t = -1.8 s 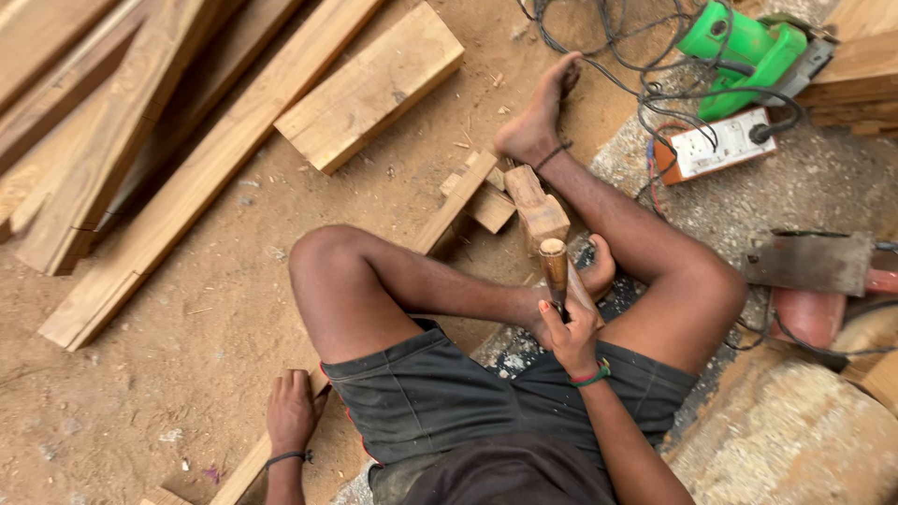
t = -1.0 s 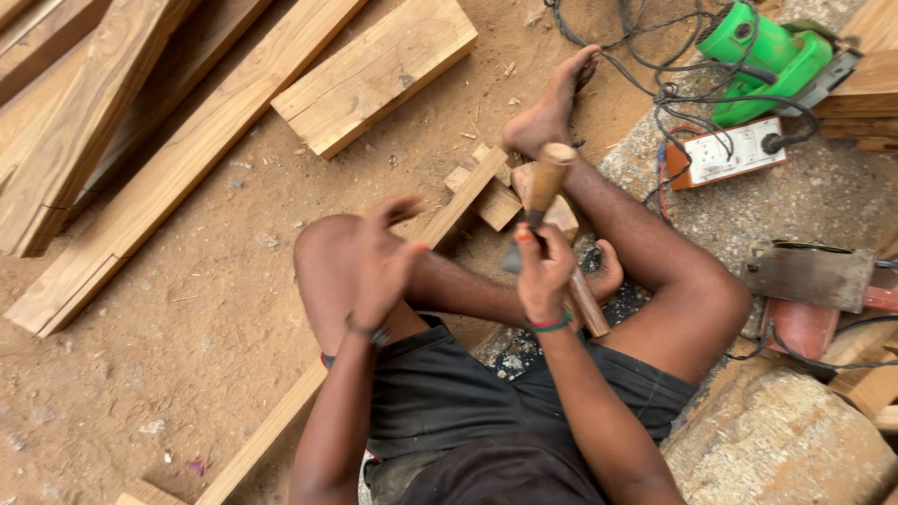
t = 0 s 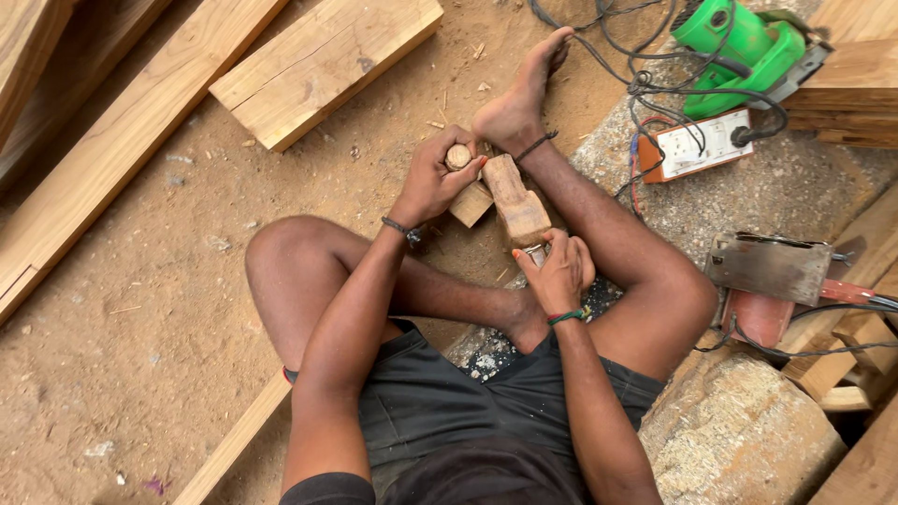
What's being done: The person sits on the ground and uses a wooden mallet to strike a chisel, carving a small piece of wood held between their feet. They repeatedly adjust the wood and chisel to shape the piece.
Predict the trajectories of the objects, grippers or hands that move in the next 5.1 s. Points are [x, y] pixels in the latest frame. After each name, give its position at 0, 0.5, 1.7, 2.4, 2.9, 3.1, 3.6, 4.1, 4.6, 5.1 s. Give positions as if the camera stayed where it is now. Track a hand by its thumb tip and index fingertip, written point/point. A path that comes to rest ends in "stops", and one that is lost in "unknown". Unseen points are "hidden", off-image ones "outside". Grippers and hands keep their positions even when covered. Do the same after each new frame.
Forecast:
wooden mallet: [525, 222] [523, 222] [644, 229] [608, 252] [617, 250] [604, 246] [599, 247] [602, 249] [702, 212] [853, 260]
left hand: [483, 161]/[469, 155] [483, 164]/[471, 159] [476, 167]/[462, 163] [489, 177]/[473, 172] [482, 174]/[467, 170] [490, 179]/[475, 171] stops
right hand: [518, 253]/[549, 232] [519, 261]/[556, 221] [563, 279]/[558, 263] [563, 303]/[568, 299] [572, 302]/[578, 299] [564, 300]/[569, 298] [561, 295]/[567, 293] [562, 302]/[570, 301] [618, 262]/[633, 254] [754, 248]/[802, 221]

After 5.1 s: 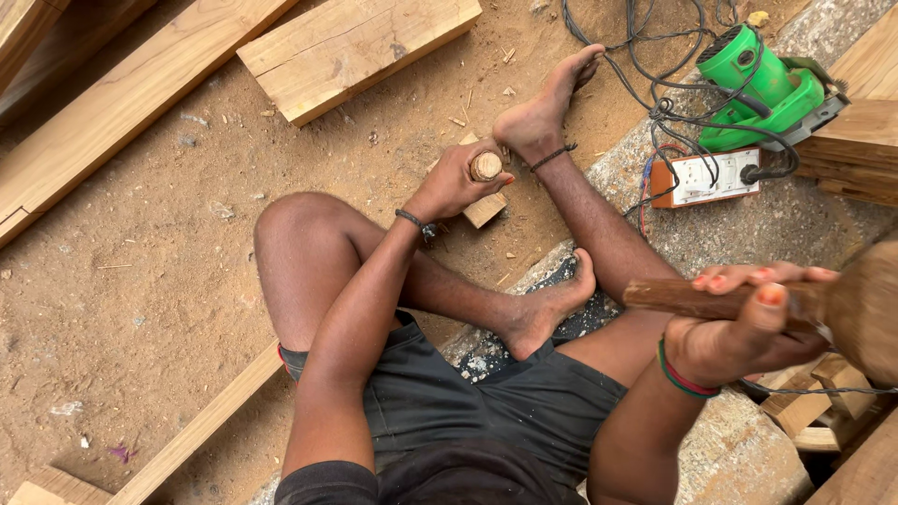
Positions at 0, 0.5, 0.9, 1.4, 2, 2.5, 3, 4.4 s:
wooden mallet: [859, 309] [793, 246] [567, 205] [711, 287] [723, 293] [707, 284] [702, 276] [693, 264]
wide chisel with brown wooden handle: [485, 167] [486, 169] [476, 169] [458, 123] [504, 141] stops
left hand: [513, 183]/[496, 171] [514, 184]/[497, 173] [507, 189]/[501, 162] [493, 131]/[473, 129] [534, 156]/[514, 150] stops
right hand: [773, 285]/[817, 266] outside/[888, 291] [590, 252]/[619, 226] [636, 323]/[650, 326] [647, 325]/[657, 321] [635, 317]/[643, 315] [635, 311]/[642, 310] [625, 300]/[630, 301]

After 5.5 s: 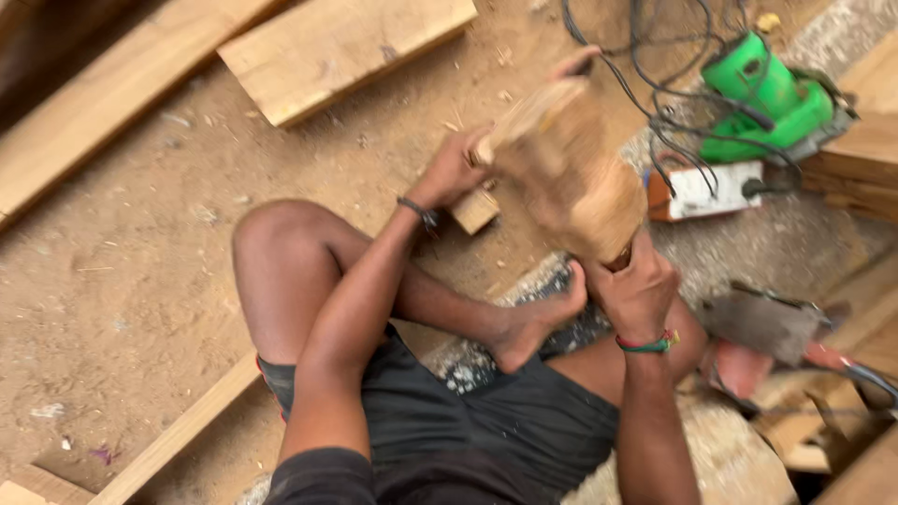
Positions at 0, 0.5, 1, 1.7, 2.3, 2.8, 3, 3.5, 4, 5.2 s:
wooden mallet: [589, 196] [529, 259] [539, 244] stops
wide chisel with brown wooden handle: [480, 154] [484, 183] [624, 315] [600, 337] [584, 326] [576, 317] [576, 315] [575, 316] [571, 312] [759, 360]
long narrow wooden plank: [246, 373] [246, 373] [246, 373] [255, 357] [249, 328] [249, 333] [249, 332] [233, 339] [236, 352] [253, 308]
left hand: [506, 168]/[489, 144] [522, 194]/[506, 185] [364, 350]/[317, 332] [258, 308]/[242, 293] [290, 292]/[282, 274] [293, 297]/[281, 270] [295, 300]/[280, 270] [293, 288]/[283, 273] [298, 297]/[289, 283] [269, 320]/[239, 288]
right hand: [577, 262]/[610, 240] [534, 320]/[566, 296] [588, 317]/[572, 313] [574, 337]/[558, 341] [553, 330]/[540, 333] [543, 325]/[530, 328] [541, 325]/[528, 329] [538, 326]/[525, 330] [536, 323]/[522, 328] [710, 355]/[699, 358]

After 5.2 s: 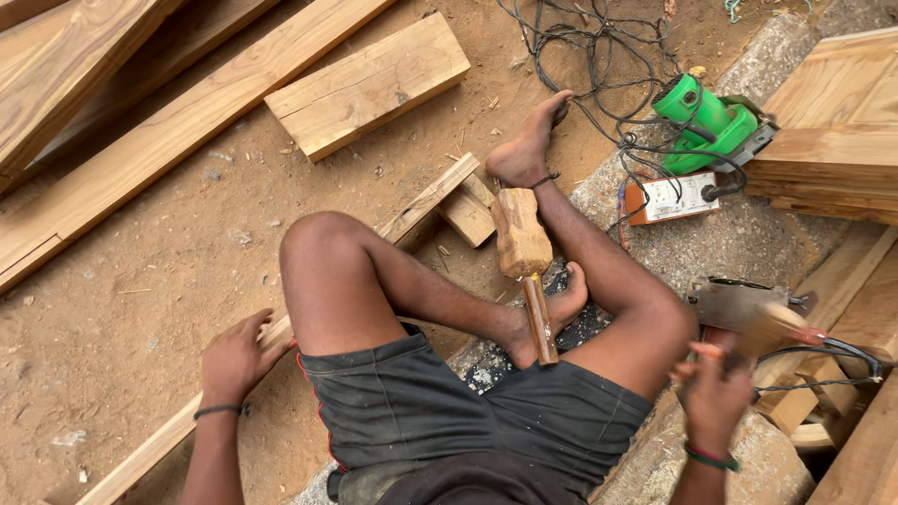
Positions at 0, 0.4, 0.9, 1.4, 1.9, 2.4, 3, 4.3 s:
wide chisel with brown wooden handle: [751, 344] [703, 364] hidden hidden hidden hidden hidden hidden
long narrow wooden plank: [278, 334] [255, 369] [171, 325] outside outside [244, 431] [253, 398] [313, 338]
left hand: [293, 342]/[267, 315] [243, 407]/[204, 392] [142, 371]/[93, 401] outside outside [191, 423]/[204, 398] [278, 378]/[305, 387] [429, 220]/[420, 208]
right hand: [706, 346]/[698, 352] [680, 366]/[699, 375] [674, 382]/[686, 399] [757, 327]/[756, 331] [442, 211]/[471, 124] [464, 229]/[447, 205] [461, 204]/[456, 172] [593, 396]/[598, 403]

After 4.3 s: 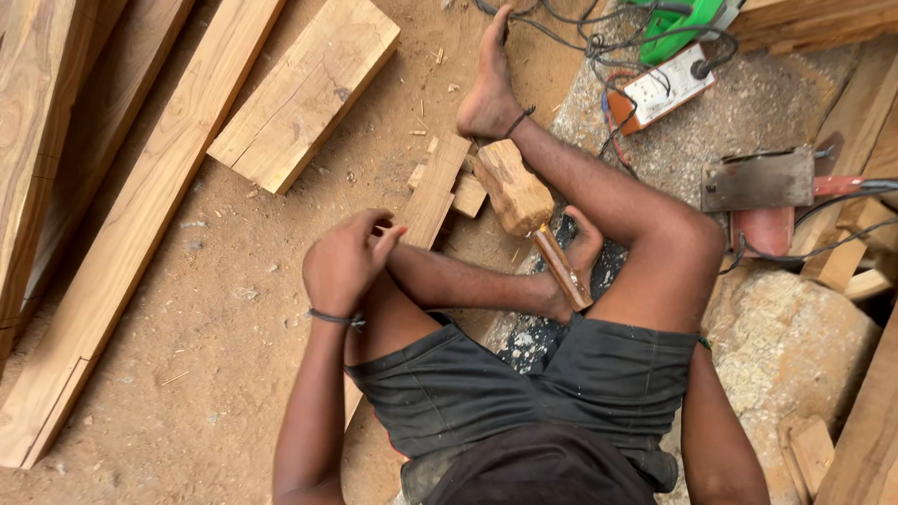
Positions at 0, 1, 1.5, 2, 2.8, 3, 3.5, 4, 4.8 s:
wooden mallet: [523, 203] [523, 203] [523, 203] [523, 203] [523, 203] [523, 203] [523, 203] [529, 238] [660, 235]
narrow chisel with pale wooden handle: hidden [579, 244] [494, 201] [498, 216] [495, 215] [498, 214] [483, 217] [467, 169] [490, 185]
left hand: [401, 230]/[388, 219] [629, 272]/[621, 242] [554, 203]/[553, 193] [554, 219]/[551, 215] [550, 213]/[551, 204] [552, 211]/[553, 203] [530, 214]/[524, 212] [489, 187]/[483, 170] [507, 208]/[498, 195]
right hand: [621, 321]/[627, 325] [517, 236]/[530, 215] [591, 212]/[593, 206] [641, 194]/[640, 196] [673, 197]/[666, 207] [779, 171]/[748, 174] [538, 181]/[531, 161] [534, 287]/[559, 263] [602, 300]/[604, 290]

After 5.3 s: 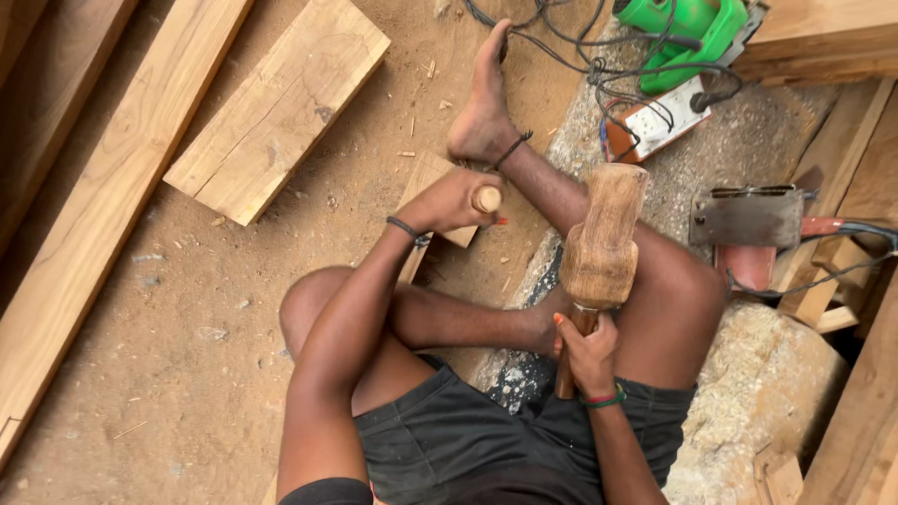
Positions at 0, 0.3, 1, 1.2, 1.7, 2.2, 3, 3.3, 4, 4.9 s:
wooden mallet: [600, 262] [607, 263] [601, 265] [625, 265] [688, 264] [609, 234] [633, 225] [533, 221] [530, 233] [502, 257]
narrow chisel with pale wooden handle: [485, 199] [498, 215] [494, 199] [495, 203] [492, 207] [481, 201] [482, 200] [477, 202] [466, 209] [304, 163]
left hand: [502, 226]/[489, 208] [506, 244]/[499, 224] [505, 229]/[503, 208] [503, 229]/[509, 199] [501, 235]/[508, 202] [492, 230]/[496, 205] [491, 228]/[493, 204] [487, 229]/[501, 189] [477, 235]/[492, 199] [341, 145]/[326, 150]
right hand: [559, 317]/[568, 317] [562, 316]/[570, 316] [565, 320]/[574, 318] [579, 317]/[593, 316] [590, 291]/[600, 292] [571, 289]/[589, 274] [566, 275]/[581, 265] [553, 277]/[574, 258] [531, 283]/[553, 259] [526, 309]/[535, 294]

